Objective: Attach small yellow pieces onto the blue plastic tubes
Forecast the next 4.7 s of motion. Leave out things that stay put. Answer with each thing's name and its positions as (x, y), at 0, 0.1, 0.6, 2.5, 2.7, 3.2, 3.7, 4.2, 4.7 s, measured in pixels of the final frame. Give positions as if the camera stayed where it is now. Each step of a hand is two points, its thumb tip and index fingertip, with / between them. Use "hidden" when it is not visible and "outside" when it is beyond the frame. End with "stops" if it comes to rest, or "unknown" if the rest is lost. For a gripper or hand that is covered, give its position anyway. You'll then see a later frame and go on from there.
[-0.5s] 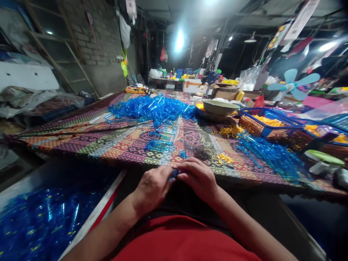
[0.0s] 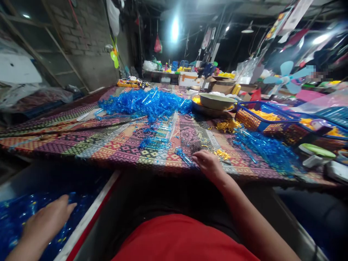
translucent blue plastic tube: hidden hidden hidden hidden (149, 143) (147, 150) (154, 159) (165, 171) (181, 181)
small yellow piece: hidden hidden hidden hidden hidden (217, 152) (214, 155) (211, 158) (184, 167)
left hand: (75, 201)/(71, 208) (80, 200)/(78, 204) (101, 184)/(98, 182) (164, 144)/(167, 147) (155, 150)/(156, 153) (148, 148)/(144, 147) unknown
right hand: (193, 157)/(192, 157) (187, 158)/(187, 157) (184, 153)/(183, 150) unknown

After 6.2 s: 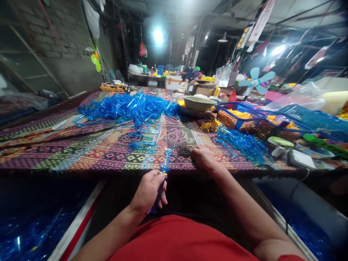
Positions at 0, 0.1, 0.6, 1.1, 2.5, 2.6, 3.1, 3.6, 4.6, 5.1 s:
translucent blue plastic tube: (158, 194) (158, 194) (157, 192) (159, 193) (163, 178) (163, 178) (164, 175) stops
right hand: (193, 154)/(193, 158) (193, 154)/(193, 157) (191, 158)/(191, 161) (182, 163)/(184, 167) (169, 175)/(170, 178) (169, 175)/(169, 178) (169, 173)/(169, 175) (172, 174)/(167, 174) (171, 174)/(164, 172) (171, 176)/(167, 176)

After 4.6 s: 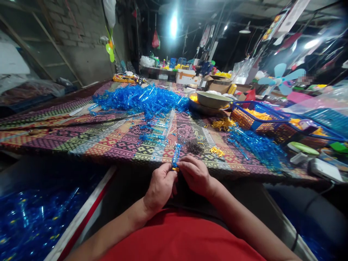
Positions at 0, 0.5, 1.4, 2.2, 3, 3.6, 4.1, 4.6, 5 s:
translucent blue plastic tube: (174, 168) (174, 167) (174, 164) (160, 163) (143, 156) (141, 162) (141, 162) (145, 165) (148, 162)
small yellow piece: (175, 169) (175, 166) (175, 164) hidden hidden hidden (160, 152) (158, 154) (157, 152)
left hand: (176, 172)/(178, 176) (175, 171)/(178, 174) (175, 167)/(179, 171) (164, 150)/(165, 152) (149, 143)/(147, 146) (146, 148)/(145, 151) (146, 150)/(146, 153) (152, 153)/(151, 152) (154, 151)/(151, 150)
right hand: (183, 168)/(175, 165) (183, 170)/(179, 170) (182, 168)/(176, 165) (165, 148)/(164, 149) (164, 150)/(162, 151) (162, 152)/(161, 156) (161, 152)/(164, 154) (159, 152)/(160, 154) (159, 153)/(159, 155)

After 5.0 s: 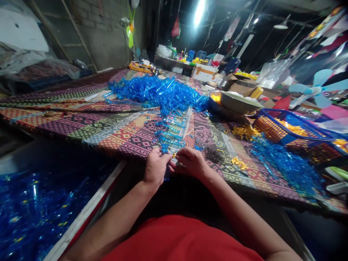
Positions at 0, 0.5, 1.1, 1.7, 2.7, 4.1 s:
translucent blue plastic tube: (166, 166) (168, 164) (170, 171) (172, 165) (174, 163) (167, 167)
small yellow piece: (175, 154) (176, 156) (178, 159) (179, 159) (179, 158) (185, 152)
left hand: (173, 154)/(170, 152) (176, 156)/(173, 154) (174, 159)/(178, 157) (178, 162)/(180, 156) (176, 163)/(180, 156) (173, 153)/(171, 155)
right hand: (177, 156)/(177, 159) (177, 158)/(178, 157) (182, 161)/(181, 158) (183, 162)/(182, 159) (182, 161)/(182, 158) (189, 153)/(188, 154)

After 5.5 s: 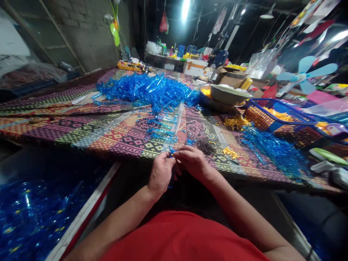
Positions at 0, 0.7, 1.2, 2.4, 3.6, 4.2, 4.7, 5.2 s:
translucent blue plastic tube: (171, 166) (176, 176) (182, 178) (182, 162) hidden (182, 163) stops
small yellow piece: hidden (181, 158) (186, 160) (183, 161) hidden (183, 163) (183, 166) (182, 167)
left hand: (177, 158)/(179, 158) (183, 157)/(182, 165) (188, 162)/(187, 169) (185, 161)/(185, 167) unknown
right hand: (178, 157)/(173, 156) (213, 155)/(211, 157) (211, 158)/(210, 160) (195, 162)/(193, 160) (190, 163)/(191, 163) (189, 163)/(187, 166) stops

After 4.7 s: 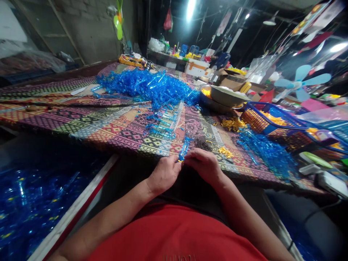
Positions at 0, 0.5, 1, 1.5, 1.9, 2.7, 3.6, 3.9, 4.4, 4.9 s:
left hand: (183, 163)/(182, 169) (182, 164)/(181, 170) (181, 163)/(180, 169) (181, 163)/(180, 170) (182, 164)/(181, 171) (177, 161)/(180, 163) (178, 160)/(180, 164) (179, 161)/(181, 165) (181, 161)/(182, 164) (179, 157)/(180, 160)
right hand: (185, 160)/(184, 161) (185, 159)/(183, 159) (185, 159)/(181, 159) (188, 162)/(183, 161) (188, 163)/(183, 162) (185, 162)/(179, 161) (184, 158)/(178, 157) (186, 157)/(180, 158) (186, 163)/(180, 163) (180, 161)/(177, 165)

